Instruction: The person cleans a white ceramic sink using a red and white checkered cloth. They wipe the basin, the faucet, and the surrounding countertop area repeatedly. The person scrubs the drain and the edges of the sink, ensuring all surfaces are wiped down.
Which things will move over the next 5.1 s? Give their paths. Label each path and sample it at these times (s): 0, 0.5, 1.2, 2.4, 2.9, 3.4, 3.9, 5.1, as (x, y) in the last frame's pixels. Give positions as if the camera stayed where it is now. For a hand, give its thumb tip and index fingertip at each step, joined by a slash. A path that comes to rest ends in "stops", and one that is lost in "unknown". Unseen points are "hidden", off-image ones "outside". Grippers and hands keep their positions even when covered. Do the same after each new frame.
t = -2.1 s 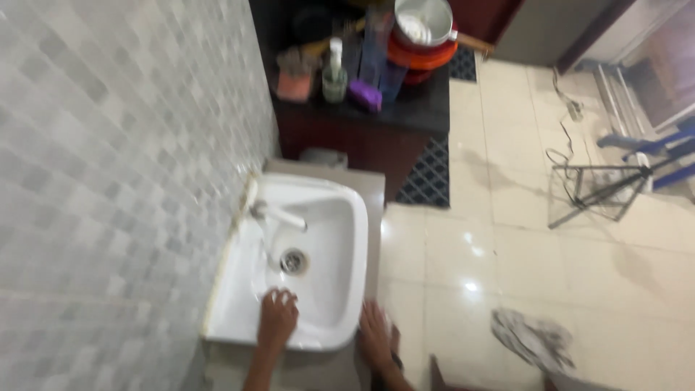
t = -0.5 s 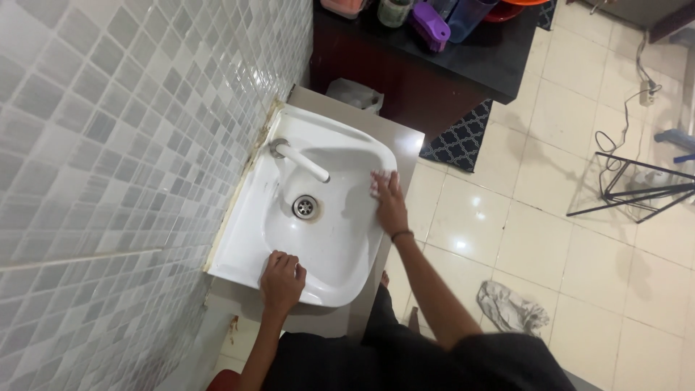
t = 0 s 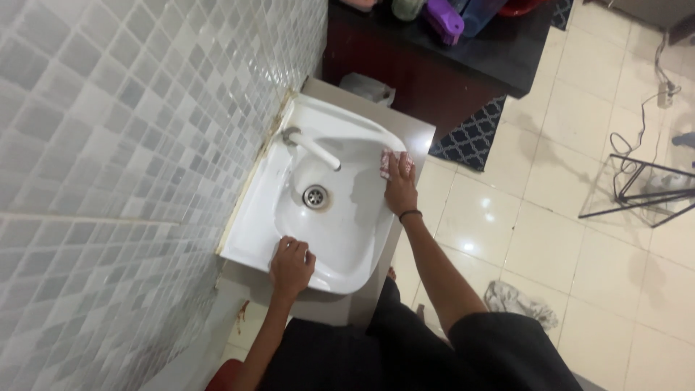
red and white checkered cloth: (395, 165) (371, 250) (360, 267) (327, 274) (314, 281) (270, 249) (304, 268) (305, 273)
left hand: (308, 253)/(306, 251) (308, 250)/(305, 251) (307, 254)/(304, 253) (254, 269)/(259, 252) (242, 275)/(260, 252) (241, 286)/(236, 260) (280, 292)/(282, 278) (238, 298)/(241, 289)
right hand: (392, 182)/(392, 156) (360, 264)/(363, 239) (360, 283)/(353, 259) (310, 290)/(320, 265) (299, 298)/(307, 271) (262, 260)/(257, 242) (301, 277)/(303, 256) (299, 293)/(304, 270)

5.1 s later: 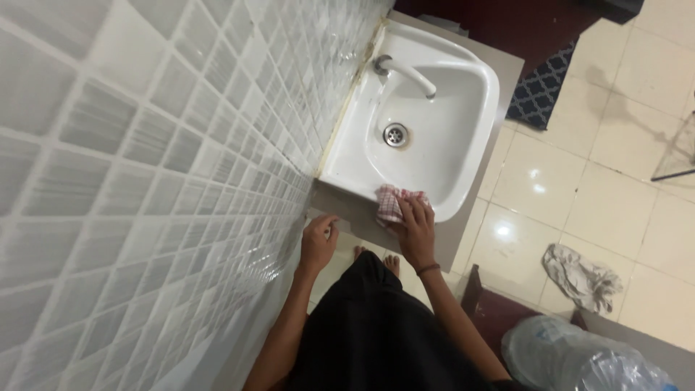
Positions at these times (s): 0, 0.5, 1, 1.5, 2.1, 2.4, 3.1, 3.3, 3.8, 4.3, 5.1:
red and white checkered cloth: (397, 205) (342, 176) (449, 220) (460, 269) (428, 248) (439, 231) (425, 230) (429, 231) (426, 237) (422, 247) (425, 245)
left hand: (334, 225)/(337, 217) (328, 234)/(331, 226) (358, 231)/(363, 224) (365, 224)/(371, 219) (437, 236)/(436, 210) (430, 221)/(430, 210) (409, 225)/(426, 217) (412, 241)/(424, 226) (413, 229)/(426, 221) (419, 239)/(417, 197) (408, 225)/(417, 218)
right hand: (390, 225)/(398, 200) (323, 196)/(325, 166) (452, 225)/(454, 209) (496, 265)/(475, 246) (452, 236)/(433, 219) (464, 233)/(465, 217) (429, 245)/(434, 230) (424, 251)/(428, 234) (438, 248)/(441, 233) (447, 242)/(449, 226) (441, 239)/(435, 242)

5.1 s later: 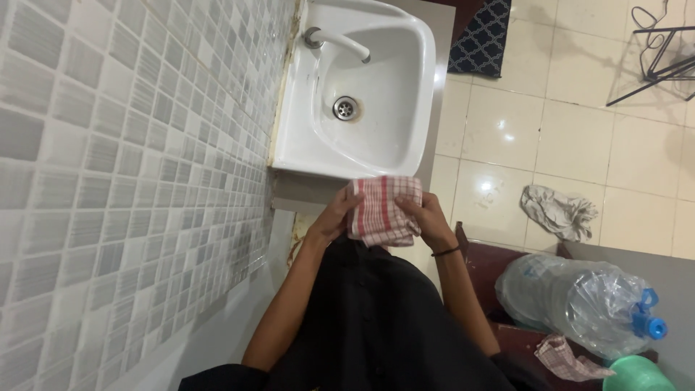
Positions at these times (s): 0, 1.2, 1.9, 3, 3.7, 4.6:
red and white checkered cloth: (384, 210) (361, 203) (312, 145) (307, 159) (326, 164) (359, 157)
left hand: (362, 193)/(372, 186) (358, 216)/(347, 218) (329, 207)/(327, 200) (315, 186)/(279, 168) (303, 188)/(283, 168) (321, 143)/(306, 127)
right hand: (398, 200)/(394, 205) (382, 190)/(386, 178) (312, 157)/(300, 138) (301, 168)/(291, 151) (328, 171)/(317, 159) (354, 160)/(361, 152)

